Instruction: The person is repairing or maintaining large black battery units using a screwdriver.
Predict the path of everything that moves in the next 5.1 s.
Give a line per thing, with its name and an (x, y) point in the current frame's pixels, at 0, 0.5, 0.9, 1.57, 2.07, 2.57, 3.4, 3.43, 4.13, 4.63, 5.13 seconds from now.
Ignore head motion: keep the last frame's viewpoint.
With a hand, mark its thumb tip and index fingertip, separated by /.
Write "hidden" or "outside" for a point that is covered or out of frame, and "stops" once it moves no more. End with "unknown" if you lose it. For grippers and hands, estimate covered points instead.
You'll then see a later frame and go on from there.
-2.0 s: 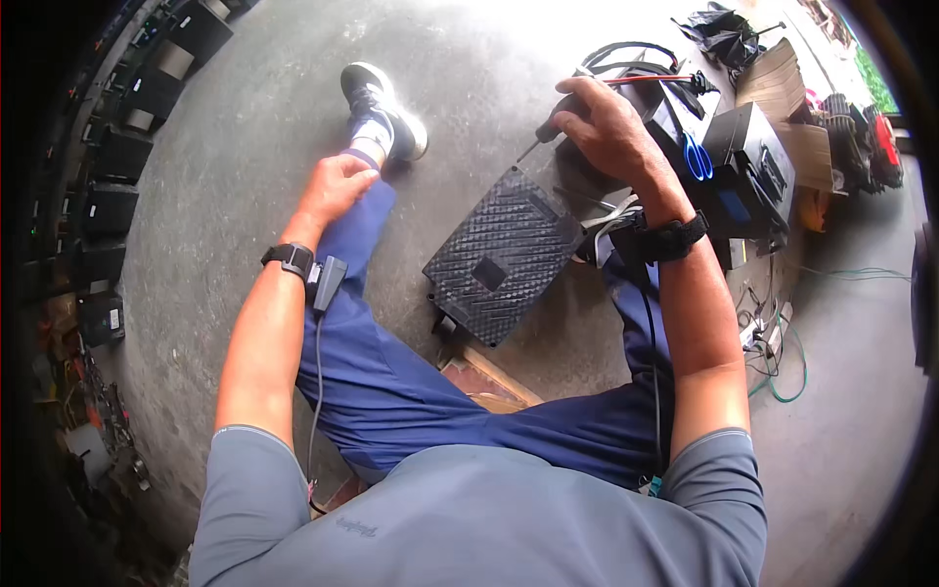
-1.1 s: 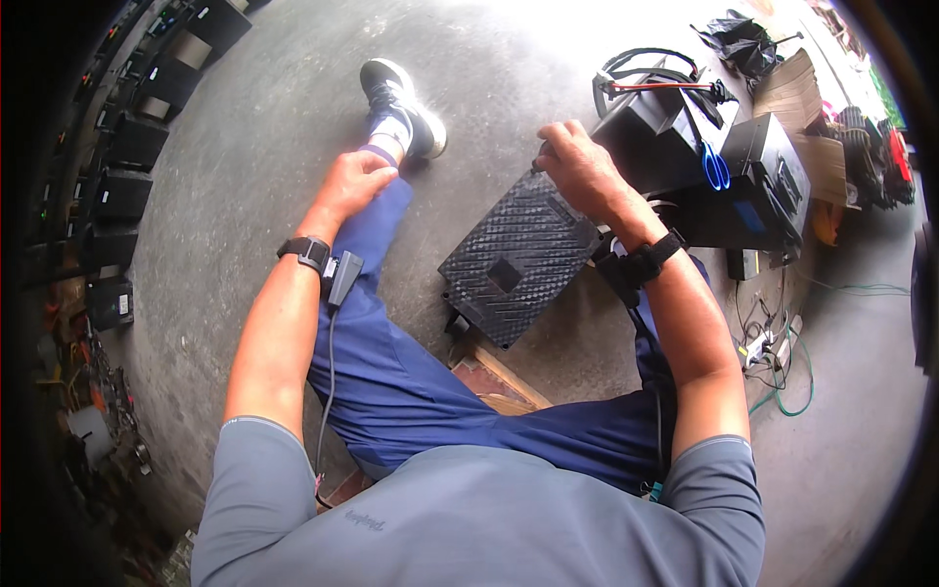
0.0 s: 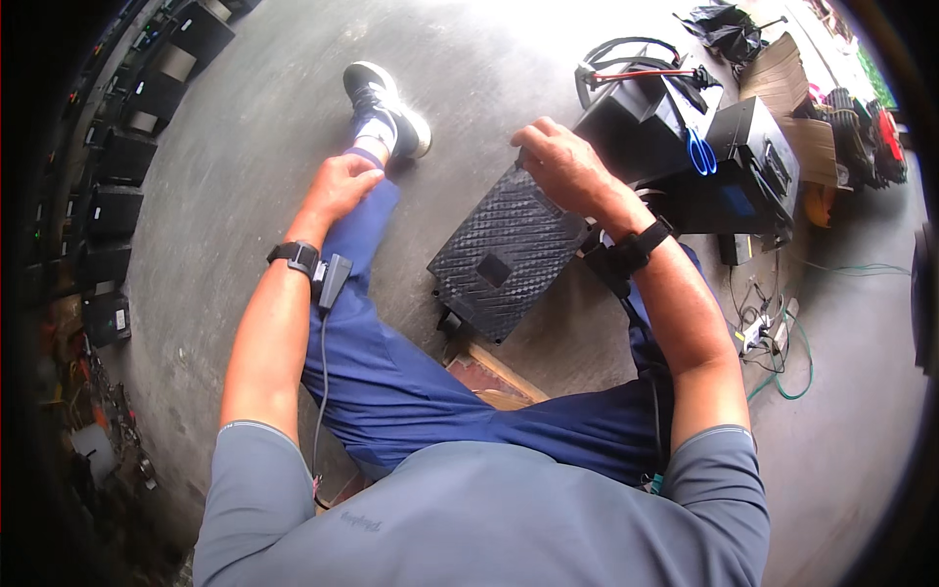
red and gray screwdriver: (524, 154) (540, 141) (472, 266) (444, 291) (425, 283) (432, 292) (422, 284) (421, 285) hidden hidden hidden
left hand: (377, 174)/(376, 176) (378, 174)/(375, 176) (394, 172)/(387, 168) (389, 169)/(384, 167) (394, 177)/(389, 174) (403, 178)/(396, 173) (404, 181)/(399, 175) (404, 181)/(399, 175) (386, 179)/(382, 180) (386, 180)/(382, 179) (450, 228)/(451, 233)
right hand: (529, 156)/(520, 143) (548, 132)/(544, 113) (488, 271)/(482, 247) (461, 297)/(453, 281) (436, 310)/(434, 303) (434, 313)/(449, 296) (448, 315)/(433, 307) (446, 318)/(430, 310) (432, 327)/(422, 316) (425, 327)/(425, 307) (436, 315)/(421, 301)

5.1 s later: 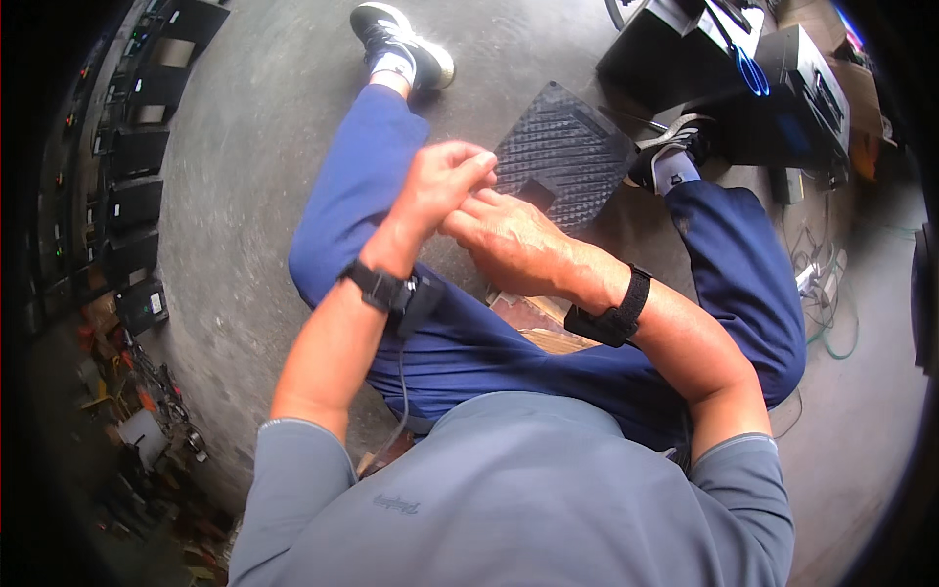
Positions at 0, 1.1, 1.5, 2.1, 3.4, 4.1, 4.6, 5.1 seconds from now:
left hand: (484, 153)/(486, 160) (484, 249)/(468, 204) (460, 240)/(453, 211) (469, 239)/(438, 235) (468, 242)/(477, 221) (487, 232)/(464, 223) (469, 248)/(457, 221) (469, 251)/(454, 226)

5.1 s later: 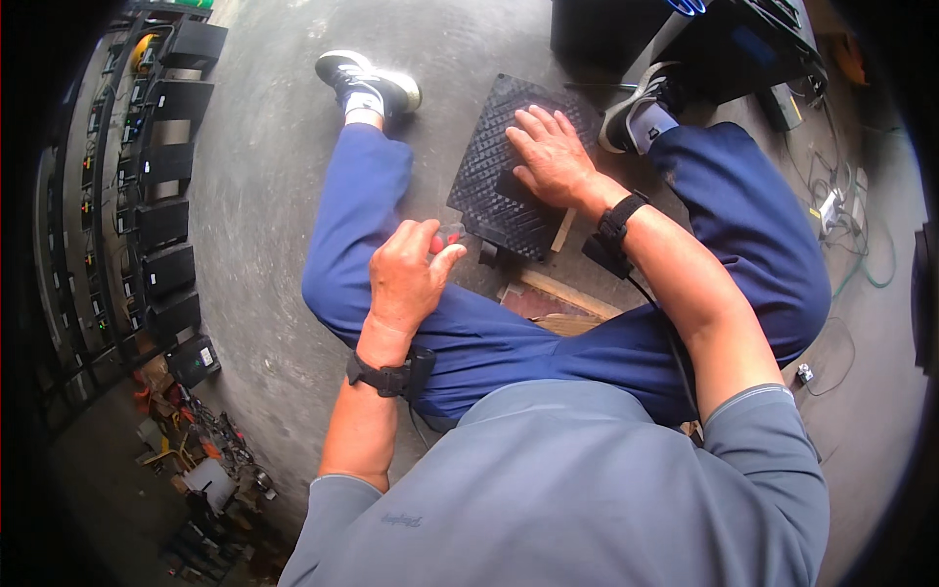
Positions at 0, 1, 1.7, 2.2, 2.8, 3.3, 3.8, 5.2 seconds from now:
left hand: (458, 251)/(438, 232) (453, 258)/(454, 233) (444, 256)/(433, 232) (454, 260)/(436, 231) (464, 259)/(454, 226) (458, 249)/(447, 219) (462, 247)/(449, 223) (467, 245)/(452, 214)

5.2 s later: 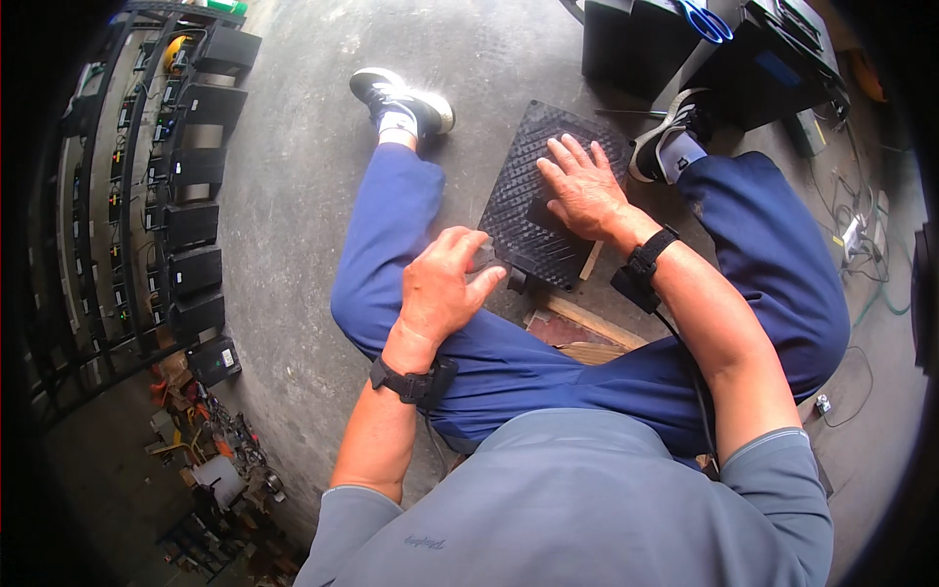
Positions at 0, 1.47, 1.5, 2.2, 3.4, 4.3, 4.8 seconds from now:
red and gray screwdriver: (481, 257) (476, 259) (475, 257) (460, 254) (455, 258) (480, 262) (478, 269)
left hand: (496, 271)/(483, 239) (494, 269)/(478, 241) (495, 271)/(478, 242) (469, 262)/(452, 245) (465, 268)/(451, 239) (490, 273)/(482, 242) (483, 283)/(484, 248)

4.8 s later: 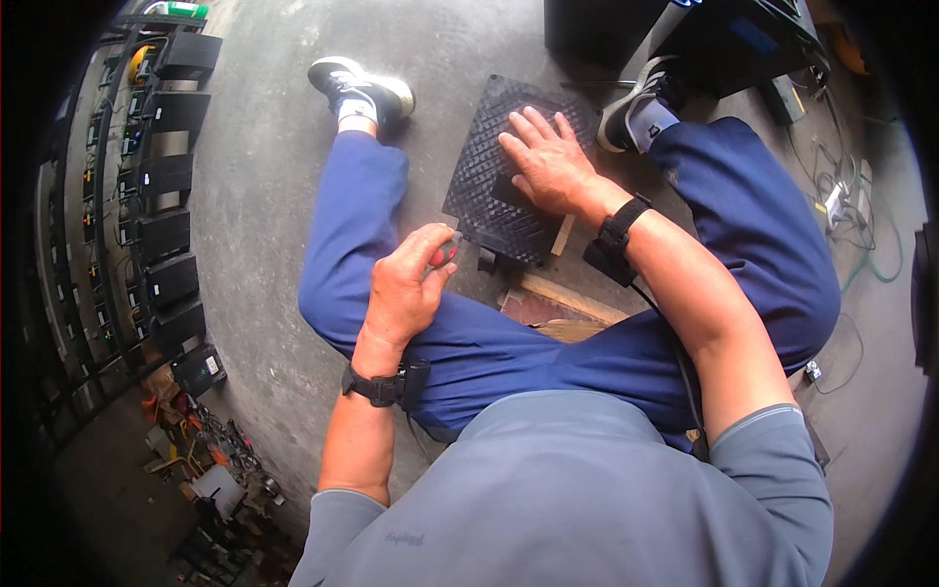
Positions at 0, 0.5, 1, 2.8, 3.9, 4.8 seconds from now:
left hand: (451, 267)/(449, 231) (448, 260)/(443, 226) (442, 258)/(429, 228) (480, 254)/(463, 229) (481, 260)/(447, 212) (463, 274)/(421, 217)

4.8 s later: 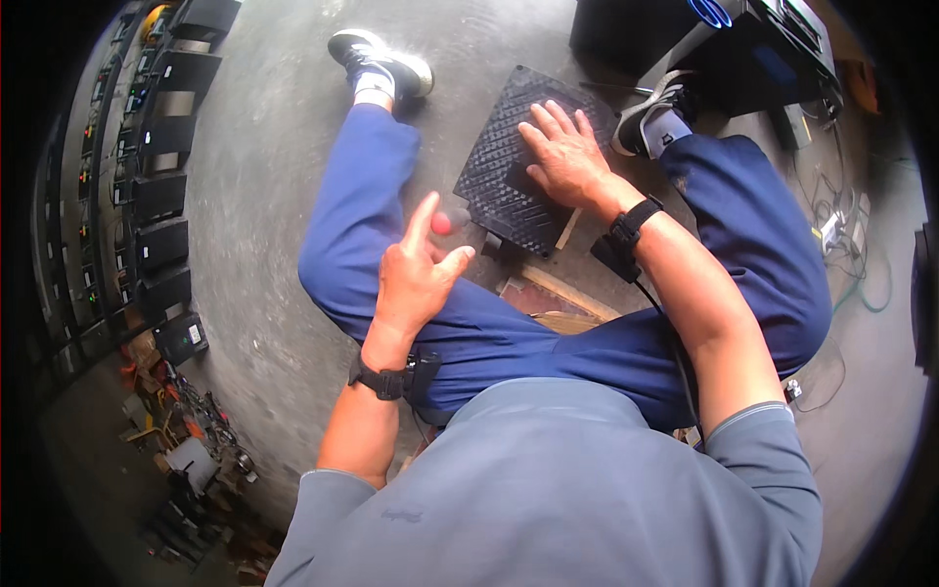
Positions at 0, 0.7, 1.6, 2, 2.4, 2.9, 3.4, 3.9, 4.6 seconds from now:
red and gray screwdriver: (448, 220) (442, 228) (445, 228) (447, 228) (426, 224) (410, 224) (401, 221) (380, 194) (474, 137)
small metal screw: hidden hidden hidden hidden hidden (472, 217) (473, 213) (478, 182) hidden
left hand: (468, 255)/(432, 194) (462, 251)/(426, 188) (448, 246)/(447, 190) (447, 246)/(447, 208) (428, 239)/(414, 206) (412, 238)/(393, 206) (401, 235)/(380, 200) (373, 213)/(341, 172) (463, 151)/(454, 108)

